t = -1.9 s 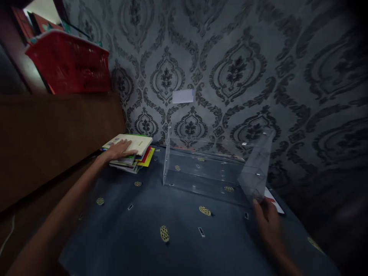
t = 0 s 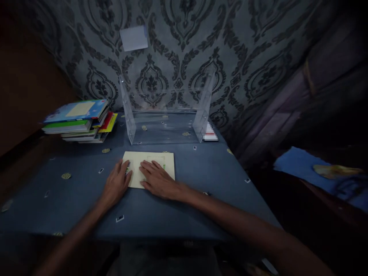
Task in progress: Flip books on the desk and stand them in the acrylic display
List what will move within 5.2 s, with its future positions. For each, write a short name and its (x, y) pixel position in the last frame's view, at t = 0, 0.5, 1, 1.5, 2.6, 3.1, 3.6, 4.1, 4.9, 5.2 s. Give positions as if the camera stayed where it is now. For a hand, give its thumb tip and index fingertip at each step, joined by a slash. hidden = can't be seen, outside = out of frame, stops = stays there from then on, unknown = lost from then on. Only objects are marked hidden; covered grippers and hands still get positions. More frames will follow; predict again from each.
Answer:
cream and green paperback book: (149, 169) (150, 171) (147, 171) (151, 181) (169, 184) (168, 181) (166, 182) (166, 182) (169, 174) (169, 176)
left hand: (129, 171)/(128, 161) (131, 171)/(131, 162) (169, 177)/(166, 160) (135, 180)/(134, 168) (158, 164)/(162, 154) (158, 164)/(160, 153) (158, 163)/(160, 157) (163, 181)/(161, 168) (168, 176)/(167, 163) (169, 167)/(173, 163)
right hand: (140, 183)/(138, 169) (168, 164)/(166, 152) (169, 165)/(166, 154) (176, 183)/(171, 175) (180, 164)/(177, 153) (182, 181)/(182, 165) (180, 221)/(181, 192) (183, 215)/(181, 193) (184, 156)/(180, 149) (196, 151)/(190, 149)

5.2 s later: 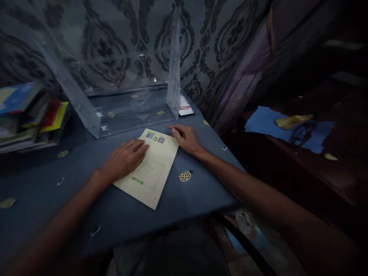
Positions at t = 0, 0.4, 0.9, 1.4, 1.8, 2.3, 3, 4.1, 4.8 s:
left hand: (146, 155)/(150, 149) (160, 148)/(159, 137) (148, 137)/(154, 128) (142, 138)/(146, 121) (145, 140)/(154, 133) (160, 141)/(162, 135) (164, 153)/(169, 143) (157, 198)/(171, 186) (130, 205)/(135, 186)
right hand: (173, 131)/(167, 130) (172, 131)/(169, 135) (168, 135)/(156, 129) (161, 132)/(146, 128) (180, 140)/(163, 139) (189, 153)/(178, 149) (175, 145)/(167, 139) (167, 143)/(158, 139) (169, 195)/(149, 189)

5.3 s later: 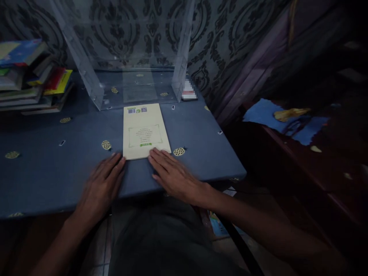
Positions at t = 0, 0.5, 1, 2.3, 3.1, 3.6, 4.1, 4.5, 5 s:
cream and green paperback book: (145, 130) (147, 126) (147, 132) (145, 136) (145, 132) (148, 130) (143, 131) (134, 133) (133, 136)
left hand: (122, 173)/(129, 155) (154, 162)/(164, 148) (160, 114)/(163, 108) (154, 110)/(158, 106) (160, 129)/(165, 121) (167, 149)/(174, 137) (169, 154)/(167, 146) (152, 140)/(147, 138) (137, 137)/(142, 130)
right hand: (152, 175)/(143, 158) (172, 165)/(162, 155) (175, 166)/(163, 155) (159, 114)/(154, 106) (160, 112)/(153, 108) (158, 114)/(153, 107) (159, 117)/(155, 108) (164, 114)/(157, 115) (157, 137)/(150, 122)

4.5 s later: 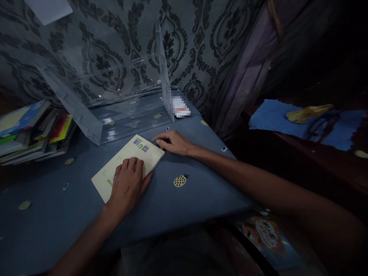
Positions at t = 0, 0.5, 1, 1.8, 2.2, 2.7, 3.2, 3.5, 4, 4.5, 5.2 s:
cream and green paperback book: (128, 167) (128, 170) (129, 166) (127, 168) (125, 170) (129, 168) (132, 160) (133, 160) (130, 161) (132, 160) (134, 170)
left hand: (148, 171)/(143, 169) (131, 172)/(138, 160) (131, 161)/(137, 151) (130, 161)/(136, 152) (132, 161)/(137, 152) (127, 160)/(133, 151) (135, 150)/(146, 145) (135, 151)/(146, 146) (136, 151)/(146, 146) (136, 151)/(146, 146) (137, 155)/(138, 147)
right hand: (157, 141)/(150, 142) (154, 165)/(145, 150) (138, 193)/(130, 184) (122, 196)/(119, 194) (113, 196)/(116, 198) (143, 178)/(132, 168) (155, 188)/(141, 178) (162, 178)/(146, 172) (155, 173)/(141, 169) (163, 183)/(151, 176) (175, 166)/(164, 162)

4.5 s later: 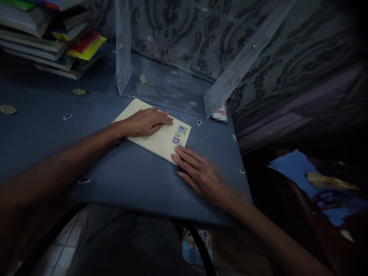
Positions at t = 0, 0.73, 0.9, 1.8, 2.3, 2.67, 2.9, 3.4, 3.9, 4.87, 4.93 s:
cream and green paperback book: (154, 130) (151, 141) (149, 160) (163, 152) (203, 127) (161, 148) (159, 146) (158, 147) (158, 150) (141, 146) (141, 146)
left hand: (162, 124)/(173, 124) (162, 129)/(164, 120) (161, 133)/(159, 123) (199, 128)/(188, 118) (157, 140)/(204, 142) (133, 155)/(142, 157) (130, 155)/(148, 151) (150, 127)/(156, 119) (151, 127)/(155, 117) (155, 120)/(162, 118) (155, 119)/(161, 117)
right hand: (178, 170)/(168, 157) (193, 160)/(183, 151) (198, 159)/(188, 148) (199, 143)/(206, 127) (246, 165)/(253, 167) (173, 183)/(176, 186) (169, 185)/(173, 183) (152, 160)/(150, 145) (181, 125)/(177, 119) (182, 149)/(175, 144) (180, 148)/(173, 144)

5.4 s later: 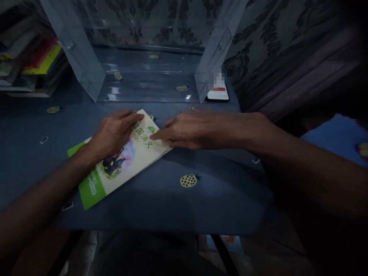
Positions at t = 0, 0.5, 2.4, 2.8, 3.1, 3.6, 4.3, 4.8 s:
cream and green paperback book: (121, 156) (120, 156) (150, 148) (150, 149) (151, 149) (150, 148) (152, 139) (153, 139)
left hand: (134, 122)/(144, 117) (133, 122)/(144, 116) (136, 117)/(135, 113) (135, 117)/(135, 112) (135, 117)/(134, 113) (138, 119)/(142, 117) (160, 107)/(162, 105) (163, 107)/(174, 102)
right hand: (168, 143)/(151, 145) (169, 156)/(158, 153) (181, 193)/(177, 188) (186, 192)/(177, 190) (180, 216)/(166, 189) (184, 195)/(171, 186) (187, 175)/(170, 169) (185, 176)/(170, 168)

